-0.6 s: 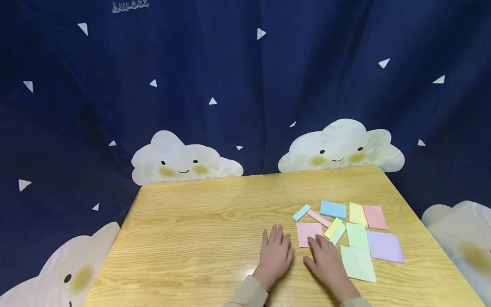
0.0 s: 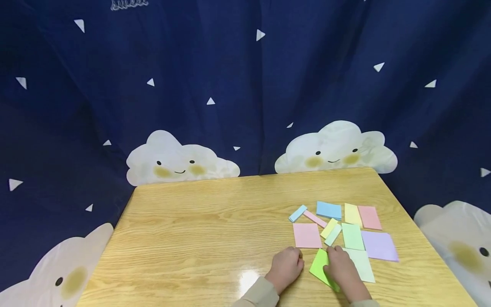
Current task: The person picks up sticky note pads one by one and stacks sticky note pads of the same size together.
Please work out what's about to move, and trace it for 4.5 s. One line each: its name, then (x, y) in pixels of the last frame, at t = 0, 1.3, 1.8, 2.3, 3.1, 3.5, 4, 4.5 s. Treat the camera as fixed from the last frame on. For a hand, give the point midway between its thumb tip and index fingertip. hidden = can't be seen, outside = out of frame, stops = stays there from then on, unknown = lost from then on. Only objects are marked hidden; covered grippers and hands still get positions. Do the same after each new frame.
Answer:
neon green square sticky note pad: (325, 269) (327, 285) (316, 274) (316, 273) (298, 266) (287, 260) (277, 256) (270, 253)
left hand: (302, 259) (306, 271) (299, 278) (298, 279) (283, 274) (274, 270) (265, 267) (257, 262)
right hand: (328, 259) (341, 281) (329, 266) unknown

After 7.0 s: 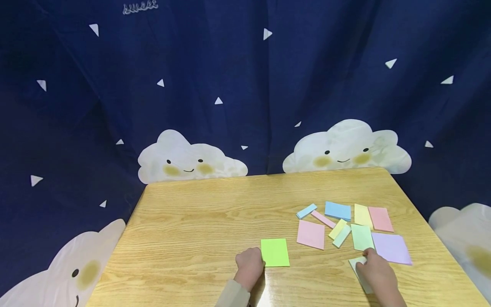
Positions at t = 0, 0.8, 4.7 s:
right hand: (365, 260) (380, 270) (374, 274)

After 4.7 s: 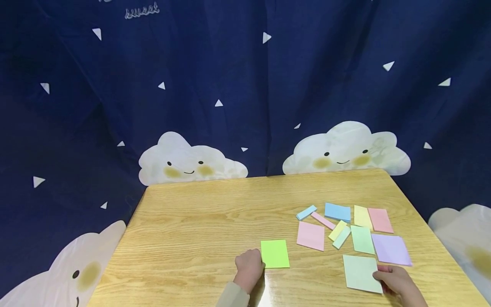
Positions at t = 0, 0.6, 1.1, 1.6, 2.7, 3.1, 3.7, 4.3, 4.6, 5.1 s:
pale green square sticky note pad: (362, 274) (359, 264) (357, 258) (355, 254) (343, 247) (339, 246) (335, 246) (328, 242) (325, 241) (318, 241)
right hand: (374, 275) (370, 264) (368, 258) (367, 254) (357, 245) (352, 244) (348, 243) (341, 240) (337, 239) (329, 238)

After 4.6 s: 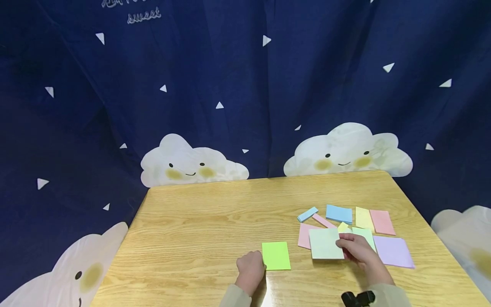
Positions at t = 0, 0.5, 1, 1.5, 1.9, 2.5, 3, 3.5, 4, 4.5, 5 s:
pale green square sticky note pad: (326, 243) (319, 243) (312, 243) (308, 242) (305, 242) (297, 243) (289, 246) (279, 252) (275, 254) stops
right hand: (338, 240) (331, 239) (324, 239) (319, 239) (316, 239) (308, 240) (300, 243) (289, 249) (287, 251) (289, 253) (294, 251)

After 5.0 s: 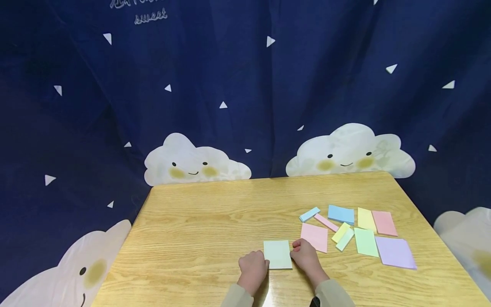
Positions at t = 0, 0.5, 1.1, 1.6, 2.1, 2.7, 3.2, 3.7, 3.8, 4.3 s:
right hand: (295, 250) (298, 247) (305, 241) (320, 237) (334, 234) (347, 236) (352, 237) (360, 240) (363, 240) (384, 241)

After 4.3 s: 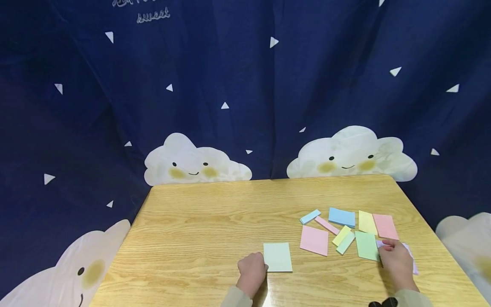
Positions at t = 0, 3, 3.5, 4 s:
purple square sticky note pad: (397, 257) (404, 264) (401, 267) (398, 270)
right hand: (386, 245) (415, 268) unknown

